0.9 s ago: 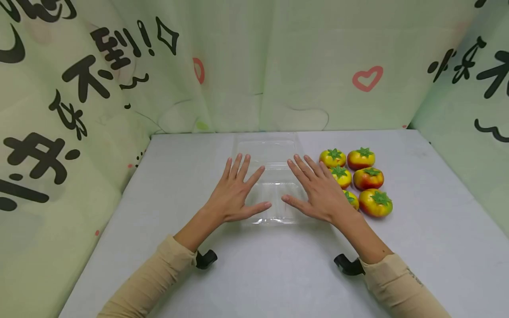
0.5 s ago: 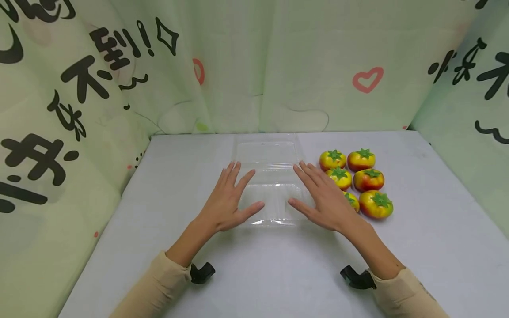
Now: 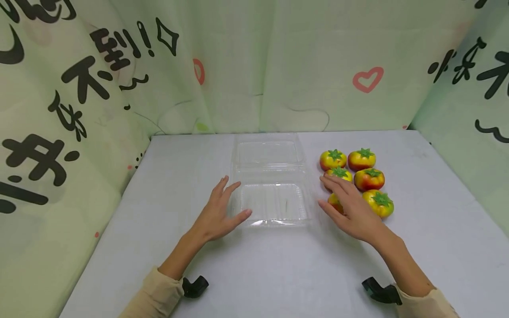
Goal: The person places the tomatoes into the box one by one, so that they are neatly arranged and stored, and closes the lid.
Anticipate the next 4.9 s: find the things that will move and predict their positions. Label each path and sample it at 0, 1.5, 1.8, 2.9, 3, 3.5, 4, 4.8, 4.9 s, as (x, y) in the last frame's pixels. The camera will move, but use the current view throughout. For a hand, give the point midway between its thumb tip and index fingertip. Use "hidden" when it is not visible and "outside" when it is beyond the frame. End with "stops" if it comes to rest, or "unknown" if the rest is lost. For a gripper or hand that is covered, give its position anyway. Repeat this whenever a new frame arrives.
red and yellow tomato: (340, 203) (332, 186) (319, 179) (267, 180) (263, 180) (253, 183) stops
right hand: (324, 192) (331, 186) (318, 179) (268, 179) (265, 180) (255, 182) (253, 182) (261, 184) (264, 184)

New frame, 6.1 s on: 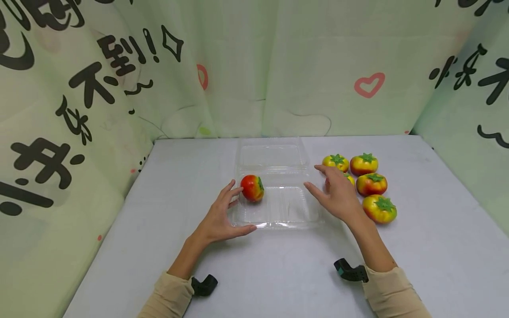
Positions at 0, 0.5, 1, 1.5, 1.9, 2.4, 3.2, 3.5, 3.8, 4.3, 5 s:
red and yellow tomato: (345, 181) (345, 181) (338, 182) (340, 183) (340, 183) (337, 179) (318, 177) (308, 179) (297, 185) (278, 196) (257, 208)
right hand: (316, 176) (329, 175) (335, 177) (339, 182) (339, 182) (336, 178) (318, 176) (308, 179) (297, 183) (279, 194) (260, 203)

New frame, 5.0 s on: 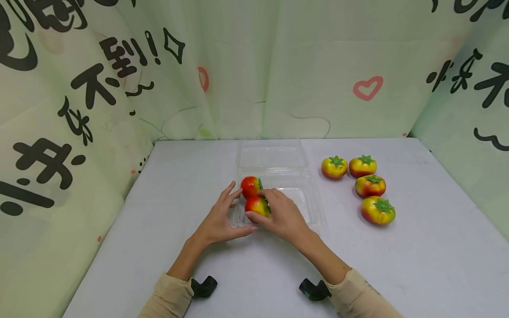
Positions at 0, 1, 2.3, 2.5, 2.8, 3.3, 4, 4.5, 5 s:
right hand: (260, 204) (265, 202) (309, 172) (314, 169) (322, 165) (331, 161) (331, 166) stops

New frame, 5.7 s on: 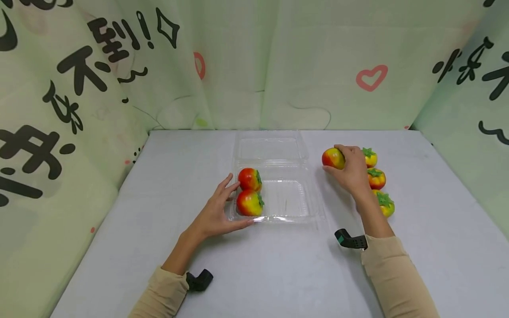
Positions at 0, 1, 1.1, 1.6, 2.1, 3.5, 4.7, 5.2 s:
red and yellow tomato: (335, 159) (325, 162) (322, 162) (313, 165) (303, 168) (280, 175) (273, 179) (273, 180)
right hand: (335, 157) (326, 159) (324, 160) (314, 162) (305, 165) (282, 173) (282, 175) (293, 176)

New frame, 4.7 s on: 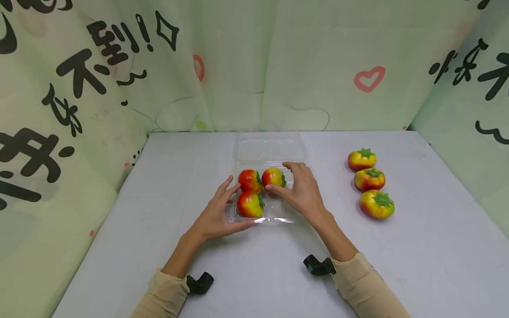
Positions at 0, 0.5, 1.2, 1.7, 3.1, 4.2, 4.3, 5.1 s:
right hand: (282, 176) (293, 177) (316, 180) (327, 182) (363, 188) (373, 197) stops

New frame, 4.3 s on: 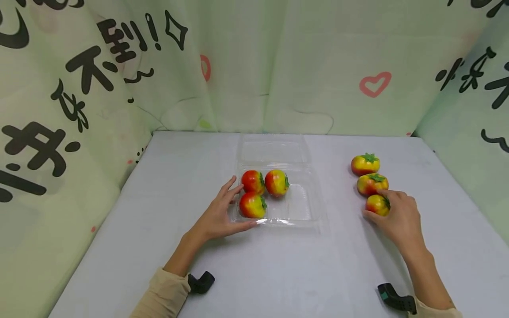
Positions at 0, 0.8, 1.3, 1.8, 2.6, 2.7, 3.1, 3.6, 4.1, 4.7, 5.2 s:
red and yellow tomato: (379, 206) (381, 206) (375, 204) (368, 197) (352, 190) (351, 189) (341, 183) (329, 183) (316, 183) (300, 187) (291, 192)
right hand: (376, 202) (377, 203) (372, 200) (365, 194) (351, 187) (348, 186) (340, 181) (327, 180) (315, 181) (298, 185) (291, 189)

